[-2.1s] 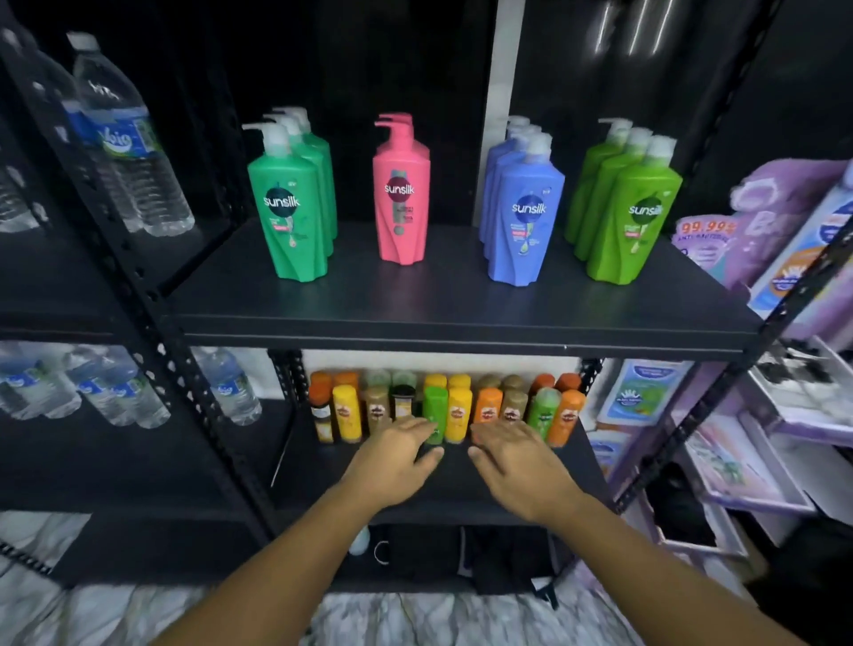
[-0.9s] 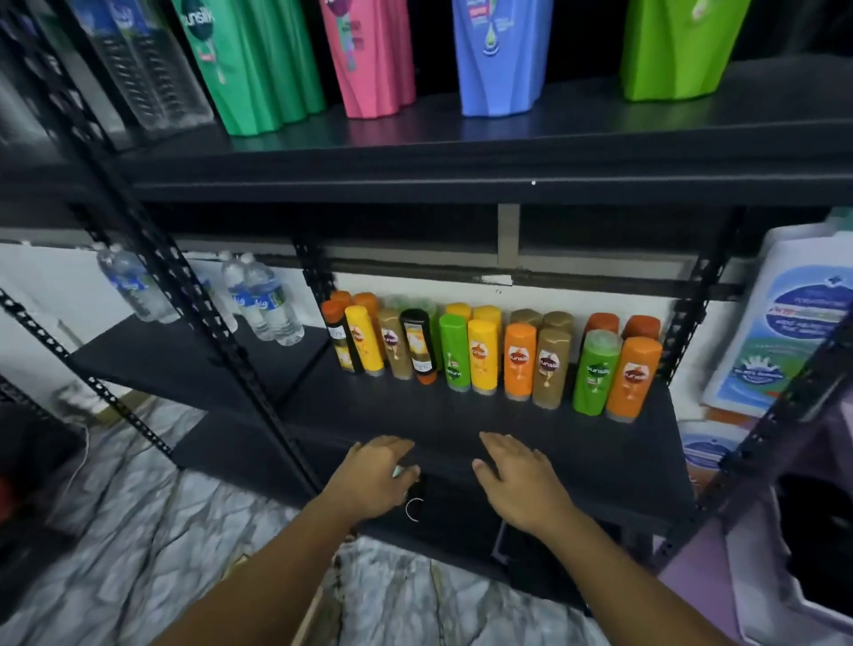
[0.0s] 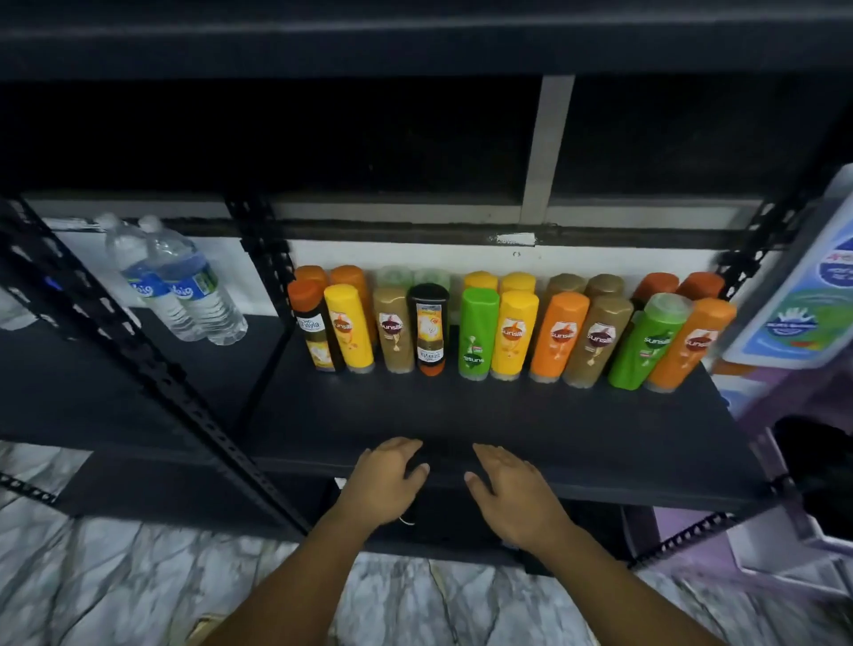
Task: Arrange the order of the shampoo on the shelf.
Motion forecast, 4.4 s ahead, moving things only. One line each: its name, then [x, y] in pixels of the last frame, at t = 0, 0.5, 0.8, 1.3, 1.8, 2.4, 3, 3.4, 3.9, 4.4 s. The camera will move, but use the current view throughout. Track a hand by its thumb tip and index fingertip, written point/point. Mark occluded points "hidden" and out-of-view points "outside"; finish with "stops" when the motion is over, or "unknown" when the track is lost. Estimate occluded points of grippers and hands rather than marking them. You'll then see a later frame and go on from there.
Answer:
black Safi Shayla bottle with orange cap: [313, 326] [313, 326] [313, 326] [313, 326] [313, 326] [313, 326] [315, 330] [345, 356] [396, 356] [396, 357]
yellow Sunsilk bottle: [349, 328] [349, 328] [349, 328] [349, 328] [349, 328] [349, 328] [349, 329] [381, 358] [432, 358] [431, 359]
left hand: [425, 462]/[417, 437] [423, 427]/[418, 398] [426, 430]/[418, 401] [419, 438]/[415, 419] [422, 437]/[421, 411] [346, 397]/[346, 390] [328, 354]/[311, 336] [354, 382]/[340, 354] [405, 385]/[393, 355] [432, 438]/[427, 412]
right hand: [468, 472]/[476, 440] [437, 433]/[442, 401] [435, 437]/[441, 410] [433, 452]/[438, 426] [431, 446]/[434, 417] [371, 417]/[372, 381] [344, 365]/[363, 345] [375, 392]/[391, 363] [426, 393]/[442, 370] [453, 432]/[458, 400]

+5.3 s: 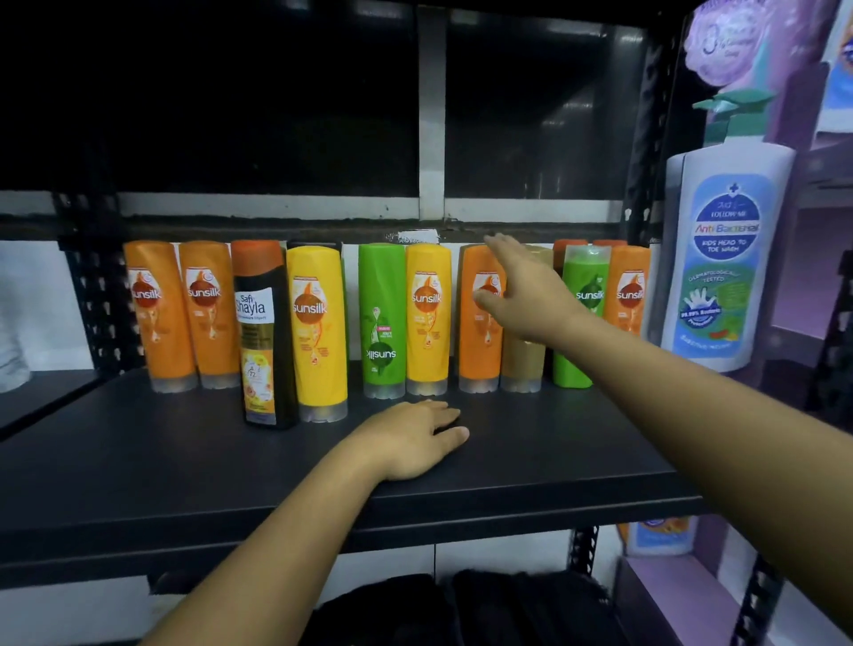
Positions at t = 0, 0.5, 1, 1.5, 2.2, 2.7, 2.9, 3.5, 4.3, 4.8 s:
orange Sunsilk bottle: [480, 320] [484, 321] [463, 335] [447, 338] [173, 353] [144, 325] [148, 322] [146, 321] [151, 333] [151, 333]
left hand: [469, 426]/[461, 405] [468, 427]/[460, 405] [464, 415]/[442, 355] [462, 395]/[426, 330] [179, 403]/[140, 340] [156, 361]/[121, 325] [155, 359]/[124, 326] [154, 372]/[126, 334] [285, 463]/[298, 442] [560, 439]/[555, 410]
right hand: [475, 290]/[488, 232] [474, 290]/[481, 243] [448, 282]/[456, 238] [460, 410]/[453, 381] [193, 477]/[202, 445] [163, 478]/[161, 445] [164, 478]/[161, 447] [162, 478]/[159, 447] [320, 471]/[309, 439] [578, 445]/[561, 417]

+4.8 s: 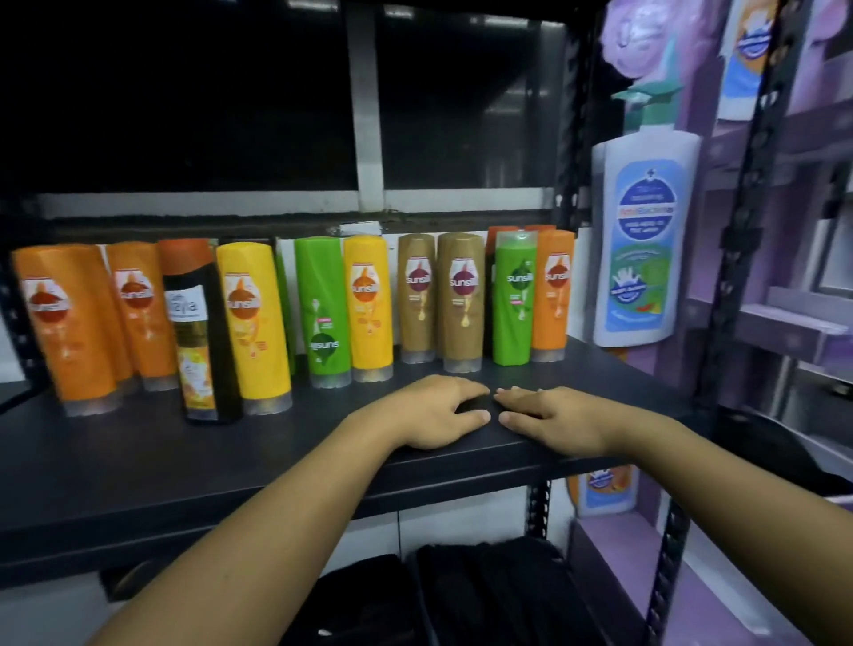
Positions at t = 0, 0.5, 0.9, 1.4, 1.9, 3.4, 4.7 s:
orange Sunsilk bottle: [552, 296] [552, 296] [552, 296] [554, 296] [551, 318] [104, 326] [127, 326]
left hand: [488, 411]/[487, 386] [517, 396]/[511, 379] [517, 395]/[511, 379] [516, 396]/[511, 380] [514, 397]/[504, 377] [47, 451]/[69, 439] [58, 456]/[76, 431]
right hand: [504, 415]/[493, 391] [544, 376]/[547, 360] [542, 339]/[558, 323] [538, 338]/[561, 322] [537, 368]/[558, 341] [93, 389]/[144, 327] [164, 454]/[172, 405]

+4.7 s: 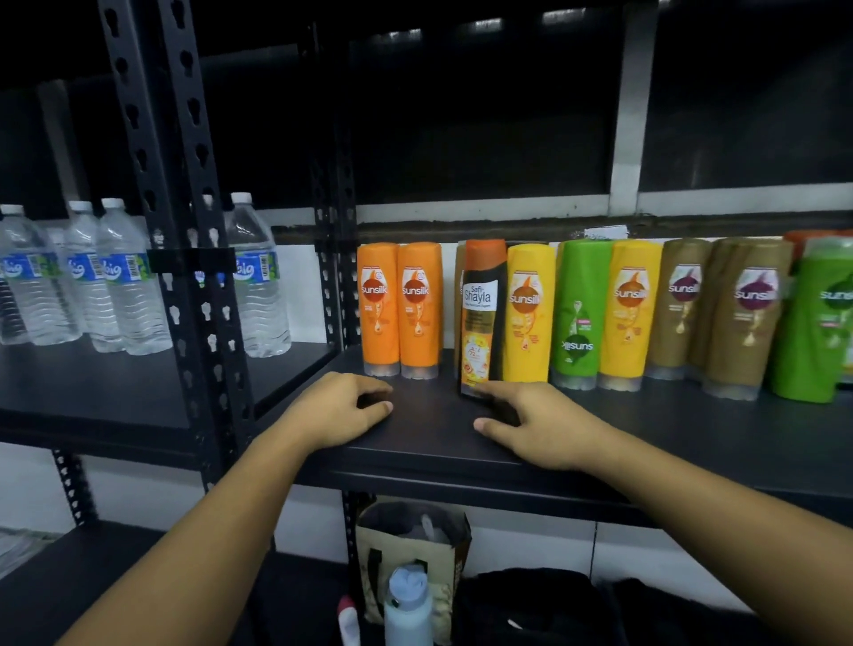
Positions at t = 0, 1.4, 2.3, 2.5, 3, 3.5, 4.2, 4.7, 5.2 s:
black Safi Shayla bottle with orange cap: [480, 318] [481, 322] [525, 339] [588, 346] [748, 348] [719, 338] [710, 333] stops
yellow Sunsilk bottle: [528, 318] [528, 322] [585, 341] [656, 350] [828, 358] [788, 346] stops
black Safi Shayla bottle with orange cap: hidden [526, 242] [590, 242] [666, 242] [846, 239] [802, 239] [789, 239] hidden hidden
left hand: [390, 404]/[392, 388] [503, 294]/[466, 257] [553, 308]/[517, 267] [625, 315]/[576, 270] [805, 320]/[725, 265] [765, 317]/[702, 263] [702, 439]/[686, 368] [590, 430]/[577, 410] [578, 366]/[543, 343]
right hand: [475, 420]/[470, 380] [524, 295]/[551, 254] [581, 314]/[614, 261] [654, 321]/[692, 264] [825, 326]/outside [774, 333]/[824, 276] [797, 426]/[809, 421] [620, 445]/[603, 418] [593, 432]/[576, 403]

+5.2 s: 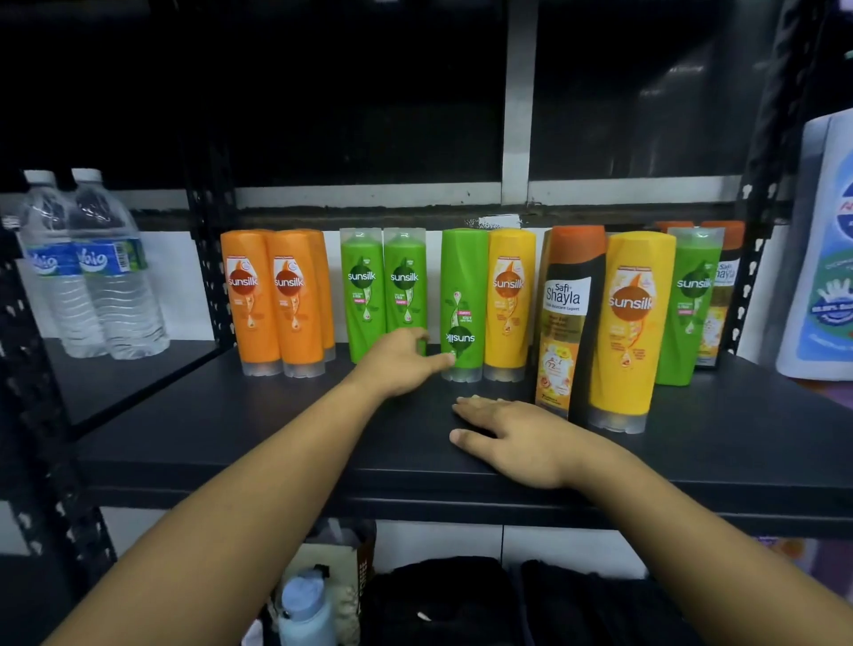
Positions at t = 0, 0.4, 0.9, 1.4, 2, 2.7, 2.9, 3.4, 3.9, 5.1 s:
green Sunsilk bottle: [464, 304] [463, 304] [411, 315] [374, 349] [402, 327] [427, 328] [400, 320] [365, 304] stops
left hand: [456, 359]/[429, 336] [482, 354]/[451, 333] [421, 363]/[389, 336] [359, 360]/[327, 303] [415, 290]/[359, 227] [447, 375]/[416, 321] [417, 368]/[392, 322] [376, 341]/[352, 312] [370, 340]/[345, 311] [543, 467]/[542, 444]
right hand: [454, 429]/[449, 398] [454, 430]/[450, 399] [454, 430]/[449, 400] [453, 431]/[449, 401] [454, 431]/[452, 402] [455, 433]/[452, 402] [452, 432]/[445, 403] [437, 424]/[434, 396] [438, 423]/[433, 395] [573, 476]/[548, 439]

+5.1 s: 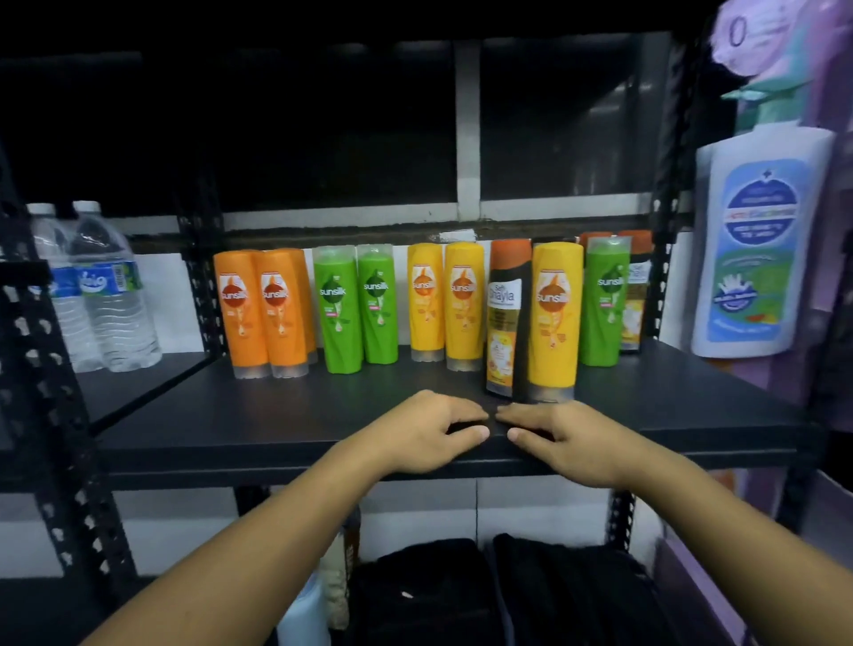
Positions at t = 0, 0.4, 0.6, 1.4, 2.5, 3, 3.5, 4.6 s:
green Sunsilk bottle: [604, 301] [604, 301] [604, 301] [605, 299] [615, 334] [433, 328] [390, 309] [372, 308]
left hand: [485, 426]/[487, 412] [619, 424]/[611, 427] [642, 416]/[634, 413] [646, 419]/[636, 394] [561, 420]/[563, 413] [383, 394]/[383, 385] [366, 387]/[362, 379] [360, 382]/[345, 359]
right hand: [508, 431]/[492, 408] [633, 410]/[619, 398] [634, 384]/[627, 379] [595, 341]/[619, 325] [610, 396]/[608, 366] [429, 381]/[444, 340] [387, 351]/[407, 327] [372, 364]/[389, 341]

